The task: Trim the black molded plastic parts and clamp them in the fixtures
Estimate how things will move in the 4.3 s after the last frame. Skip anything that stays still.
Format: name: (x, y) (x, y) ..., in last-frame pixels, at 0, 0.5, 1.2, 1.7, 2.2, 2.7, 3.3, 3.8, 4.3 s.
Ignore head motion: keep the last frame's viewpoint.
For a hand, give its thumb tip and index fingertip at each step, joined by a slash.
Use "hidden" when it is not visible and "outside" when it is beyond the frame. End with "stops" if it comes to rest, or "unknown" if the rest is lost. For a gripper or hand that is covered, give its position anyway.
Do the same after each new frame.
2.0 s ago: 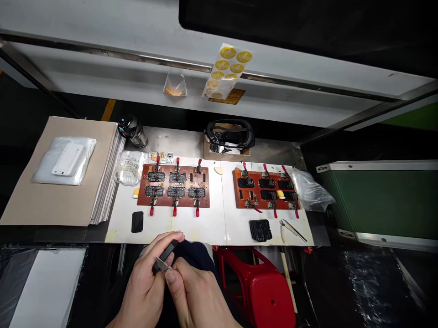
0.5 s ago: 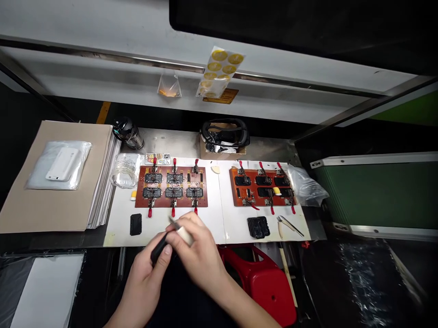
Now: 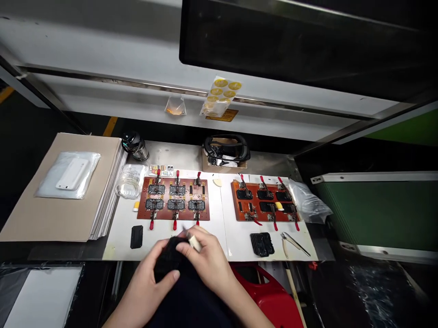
black molded plastic case: (169, 258) (163, 249) (165, 251) (164, 252) (163, 253) (162, 256) (163, 256) (173, 256) (166, 255)
metal trimming knife: (194, 241) (180, 250) (160, 264) (160, 266) (158, 266) (163, 260) (191, 243) (193, 250) (194, 242)
left hand: (177, 261)/(174, 240) (173, 248)/(178, 234) (174, 249)/(183, 234) (171, 252)/(181, 238) (168, 255)/(178, 239) (166, 255)/(176, 240) (172, 253)/(179, 240) (154, 267)/(184, 261) (161, 254)/(167, 243)

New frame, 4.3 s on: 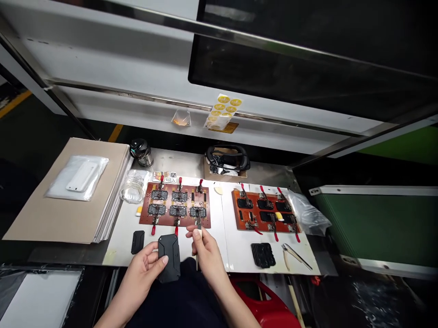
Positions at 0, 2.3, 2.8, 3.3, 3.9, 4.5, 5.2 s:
black molded plastic case: (169, 258) (157, 244) (157, 244) (157, 244) (159, 251) (158, 250) (157, 255)
metal trimming knife: (198, 244) hidden (218, 243) stops
small yellow and white bottle: (139, 210) (139, 210) (134, 212) (177, 260) (164, 251) stops

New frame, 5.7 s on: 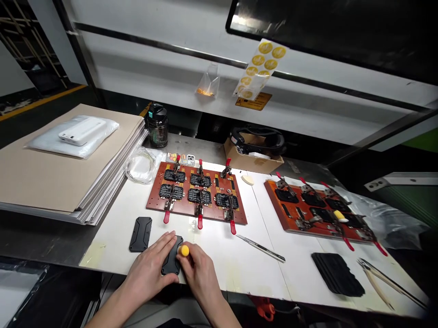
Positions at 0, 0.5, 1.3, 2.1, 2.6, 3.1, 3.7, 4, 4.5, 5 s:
black molded plastic case: (172, 255) (172, 255) (172, 256) (171, 246) stops
black molded plastic case: (140, 234) (140, 234) (140, 234) (140, 234) (133, 246) stops
small yellow and white bottle: (183, 251) (185, 258) (182, 258) (206, 274) (144, 248) (153, 244) (148, 248) (147, 244) (144, 257) (153, 245)
left hand: (171, 274)/(179, 237) (171, 274)/(179, 237) (172, 275)/(177, 236) (156, 257)/(158, 228) (130, 263)/(136, 234) stops
right hand: (182, 258)/(180, 252) (183, 262)/(180, 257) (182, 261)/(178, 261) (198, 277)/(198, 276) (142, 256)/(140, 252) (145, 256)/(142, 253) (144, 256)/(140, 253) (142, 252)/(141, 248) (140, 266)/(142, 267) (143, 251)/(145, 253)

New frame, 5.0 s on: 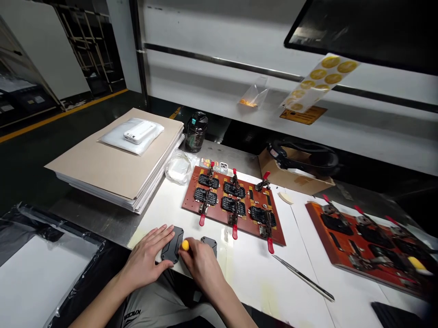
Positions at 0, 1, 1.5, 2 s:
small yellow and white bottle: (185, 245) (183, 254) (186, 238) (182, 235)
right hand: (182, 248)/(183, 251) (182, 250)/(182, 253) (186, 246)/(184, 247) (184, 243)/(181, 240)

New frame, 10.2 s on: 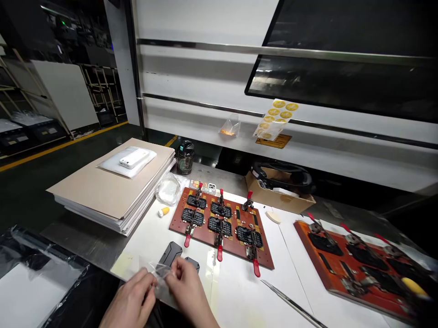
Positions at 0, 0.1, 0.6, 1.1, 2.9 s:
black molded plastic case: (170, 256) (170, 258) (164, 262) (154, 261) hidden
small clear plastic bag: (157, 276) (146, 273) (139, 258) (150, 264) hidden
left hand: (151, 285)/(154, 291) (138, 278)/(142, 282) (137, 253)/(135, 257) (149, 267)/(152, 271) unknown
right hand: (170, 285)/(170, 282) (161, 287)/(164, 270) (167, 258)/(168, 254) (161, 274)/(160, 285) outside/(117, 298)

